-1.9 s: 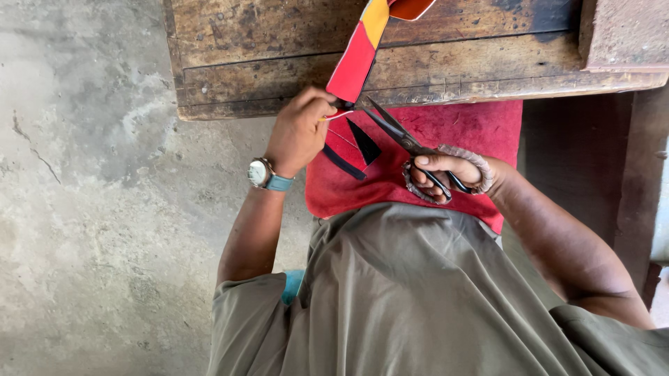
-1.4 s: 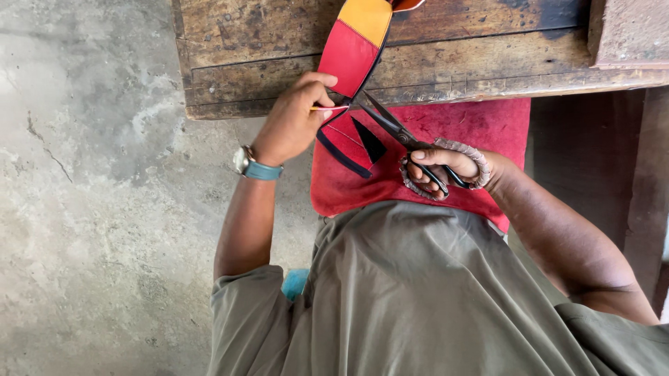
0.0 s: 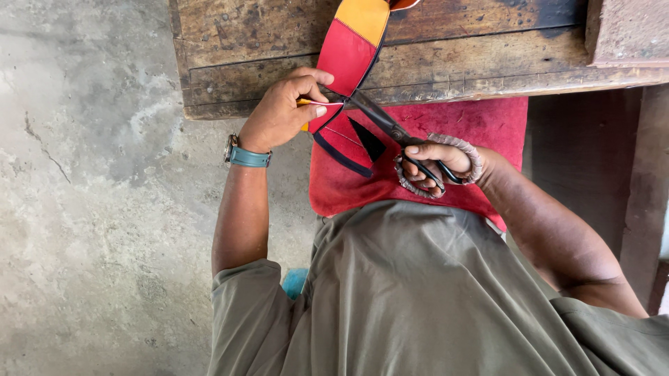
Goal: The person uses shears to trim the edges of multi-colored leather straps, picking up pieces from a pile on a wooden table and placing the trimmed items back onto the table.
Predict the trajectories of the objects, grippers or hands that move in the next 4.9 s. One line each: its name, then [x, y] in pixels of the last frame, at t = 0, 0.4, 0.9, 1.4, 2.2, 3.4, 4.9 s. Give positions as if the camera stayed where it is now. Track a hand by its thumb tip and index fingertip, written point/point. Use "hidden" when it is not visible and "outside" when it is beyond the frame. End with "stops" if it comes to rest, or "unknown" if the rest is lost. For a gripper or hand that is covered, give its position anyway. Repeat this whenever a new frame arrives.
large metal shears with wrapped handles: [403, 138] [397, 138] [400, 139] [400, 140] [430, 142] [428, 145] [437, 150]
red, yellow and black leather panel: [341, 134] [340, 133] [340, 134] [338, 135] [336, 143] [351, 155] [355, 139]
long multicolored patchwork leather strap: [358, 29] [357, 27] [357, 29] [357, 30] [365, 31] [398, 39] [423, 33]
left hand: [323, 110]/[321, 105] [325, 111]/[320, 107] [324, 110]/[320, 106] [325, 110]/[320, 106] [340, 120]/[339, 106] [360, 128]/[358, 109] [369, 112]/[374, 113]
right hand: [409, 149]/[417, 172] [410, 144]/[413, 176] [411, 147]/[416, 176] [412, 148]/[417, 176] [426, 157]/[446, 146] [432, 157]/[448, 139] [444, 166]/[451, 190]

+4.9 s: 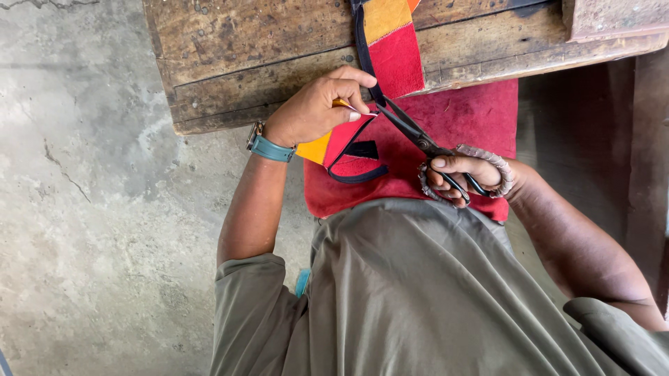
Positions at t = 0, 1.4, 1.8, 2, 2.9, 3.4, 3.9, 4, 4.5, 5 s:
large metal shears with wrapped handles: [426, 144] [420, 140] [452, 140] [454, 148] [479, 135] [498, 119] [496, 107] [478, 110] outside outside
red, yellow and black leather panel: [339, 142] [333, 143] [336, 145] [338, 144] [319, 135] outside outside stops
long multicolored patchwork leather strap: [390, 31] [385, 32] [380, 22] [380, 22] [380, 22] [380, 22] [380, 22] [380, 22] outside outside
left hand: [353, 113]/[358, 113] [351, 117]/[350, 114] [344, 114]/[343, 114] [346, 137]/[347, 137] [317, 110]/[308, 111] outside outside [366, 7]/outside [377, 50]/[365, 27] [359, 33]/outside
right hand: [435, 160]/[444, 183] [428, 154]/[436, 177] [436, 164]/[449, 165] [449, 166]/[470, 150] [466, 144]/[491, 144] [475, 132]/[500, 141] [466, 125]/[487, 132] [453, 128]/[474, 134] outside outside

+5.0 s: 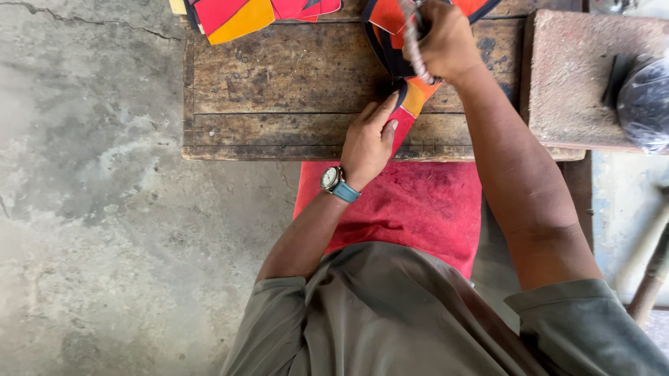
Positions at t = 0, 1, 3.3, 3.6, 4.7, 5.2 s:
large metal shears with wrapped handles: [413, 31] [580, 13] outside [576, 158] [437, 216] [435, 218]
long multicolored patchwork leather strap: [408, 65] [462, 31] [563, 185] [511, 133] [408, 143] [397, 139]
left hand: [393, 121]/[398, 88] outside/[427, 5] unknown
right hand: [409, 46]/[418, 37] [546, 10]/outside [618, 219]/[646, 226] [503, 182]/[531, 190] [442, 232]/[448, 252] [443, 232]/[452, 251]

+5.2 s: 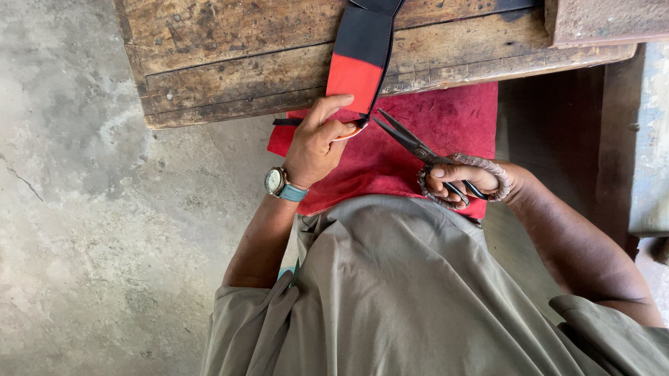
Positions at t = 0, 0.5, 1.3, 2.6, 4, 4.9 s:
large metal shears with wrapped handles: [426, 155] [430, 152] [450, 101] [432, 97] [440, 120] [437, 116]
left hand: [351, 130]/[350, 127] [355, 135]/[353, 132] [342, 125]/[339, 126] [344, 130]/[338, 126] [352, 130]/[345, 116] [352, 121]/[343, 108]
right hand: [435, 170]/[446, 191] [427, 169]/[440, 182] [477, 94]/[497, 83] [459, 92]/[477, 88] [460, 119]/[474, 110] [455, 119]/[469, 108]

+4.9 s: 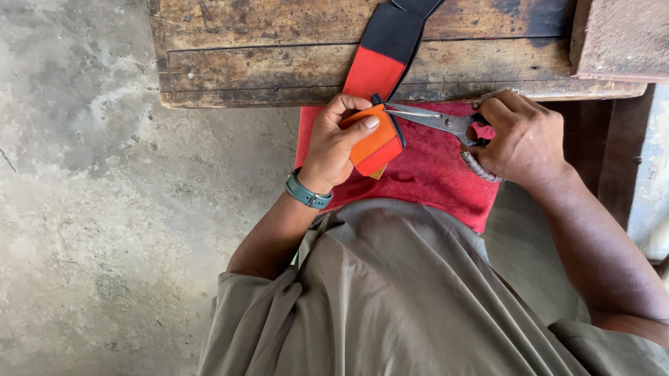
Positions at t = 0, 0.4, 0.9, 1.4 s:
left hand: [372, 121]/[365, 108] [375, 120]/[368, 107] [370, 117]/[361, 102] [367, 109]/[358, 95]

